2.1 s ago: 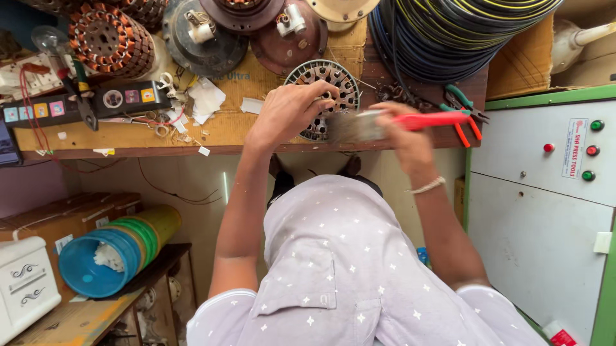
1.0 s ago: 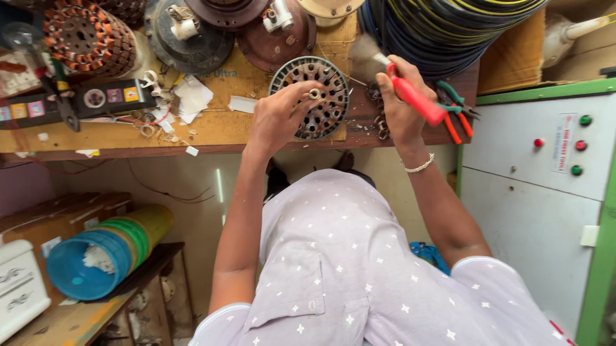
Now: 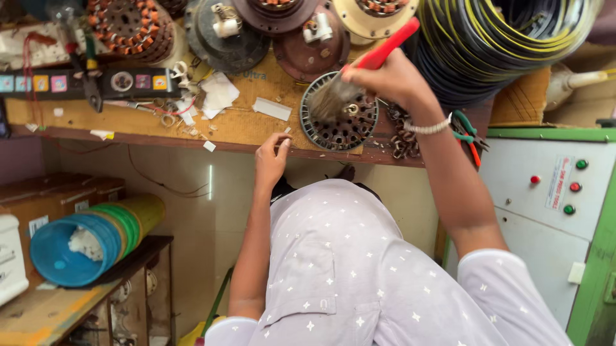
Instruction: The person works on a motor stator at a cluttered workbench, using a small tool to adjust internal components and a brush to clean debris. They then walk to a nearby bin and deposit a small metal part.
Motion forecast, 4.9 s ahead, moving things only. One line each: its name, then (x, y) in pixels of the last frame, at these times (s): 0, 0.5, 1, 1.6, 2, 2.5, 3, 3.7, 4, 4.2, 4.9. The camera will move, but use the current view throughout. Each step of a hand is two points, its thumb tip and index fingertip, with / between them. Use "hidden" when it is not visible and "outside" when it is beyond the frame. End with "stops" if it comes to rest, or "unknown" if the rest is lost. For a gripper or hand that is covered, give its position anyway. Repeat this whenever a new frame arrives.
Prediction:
red-handled paintbrush: (358, 73) (351, 76) (441, 87) (429, 102) (453, 119) (479, 149) (403, 165) (388, 103) (363, 103) (347, 109) (419, 85)
bare slotted stator with shaft: (342, 111) (342, 111) (342, 111) (342, 111) (347, 111) (325, 96) (291, 125) (261, 136) (266, 139) (271, 132) (291, 145)
left hand: (285, 141)/(286, 137) (287, 144)/(288, 140) (285, 128)/(291, 123) (291, 145)/(295, 140) (358, 127)/(354, 86) (305, 70)/(329, 48) (285, 116)/(302, 101) (248, 126)/(265, 107) (249, 125)/(264, 106) (255, 127)/(266, 106) (280, 123)/(297, 99)
right hand: (360, 73)/(362, 73) (351, 66)/(361, 67) (423, 78)/(426, 79) (405, 99)/(406, 100) (444, 116)/(445, 110) (472, 139)/(478, 128) (380, 168)/(370, 151) (362, 111)/(359, 97) (345, 101)/(342, 90) (347, 109)/(346, 96) (402, 86)/(410, 72)

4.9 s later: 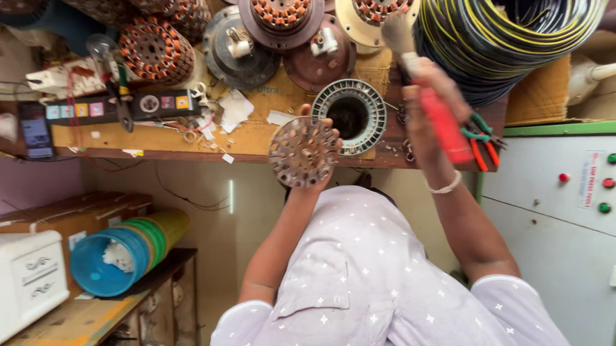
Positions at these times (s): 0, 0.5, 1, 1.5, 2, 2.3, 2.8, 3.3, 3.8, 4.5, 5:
red-handled paintbrush: (424, 88) (427, 122) (391, 117) (394, 114) (394, 114) (394, 114) (394, 114) (389, 112) (356, 99) stops
bare slotted stator with shaft: (303, 152) (283, 159) (319, 156) (347, 160) (363, 125) (344, 119) (318, 114) stops
bunch of copper winding scraps: (406, 135) (406, 135) (406, 135) (406, 135) (406, 135) (406, 135) (406, 135) (406, 135) (447, 120) (444, 136) (435, 127)
left hand: (292, 131)/(307, 108) (274, 144)/(283, 127) (289, 136)/(320, 119) (316, 135)/(340, 120) (276, 127)/(280, 115) (305, 111)/(307, 104) (287, 103)/(292, 101) (284, 150)/(291, 153) (343, 166)/(343, 162) (436, 125)/(434, 111) (412, 115)/(404, 121)
right hand: (407, 90)/(414, 76) (444, 117)/(434, 114) (417, 124)/(406, 114) (362, 205)/(374, 140) (346, 160)/(363, 110) (343, 148)/(344, 106) (382, 155)/(379, 149) (398, 136)/(407, 119) (417, 132)/(420, 122) (404, 156)/(426, 125) (413, 145)/(419, 128)

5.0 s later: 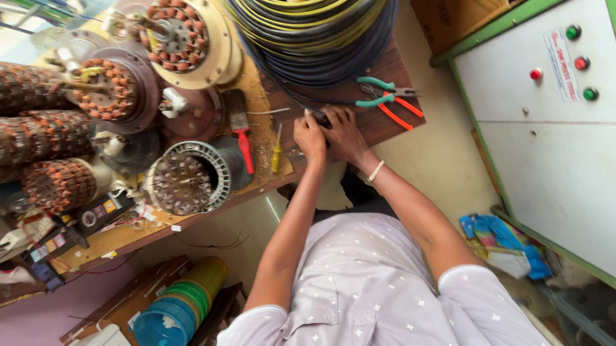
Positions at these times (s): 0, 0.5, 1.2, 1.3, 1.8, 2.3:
bunch of copper winding scraps: (322, 120) (330, 126) (334, 114) (336, 113) (370, 100) (374, 120)
left hand: (307, 112)/(310, 118) (308, 107)/(289, 109) (304, 126)/(279, 109) (313, 134)/(290, 114) (320, 144)/(308, 134) (325, 121)/(326, 129)
right hand: (323, 141)/(318, 123) (323, 136)/(317, 119) (324, 118)/(326, 107) (327, 115)/(330, 105) (355, 102)/(362, 100) (360, 118)/(367, 114)

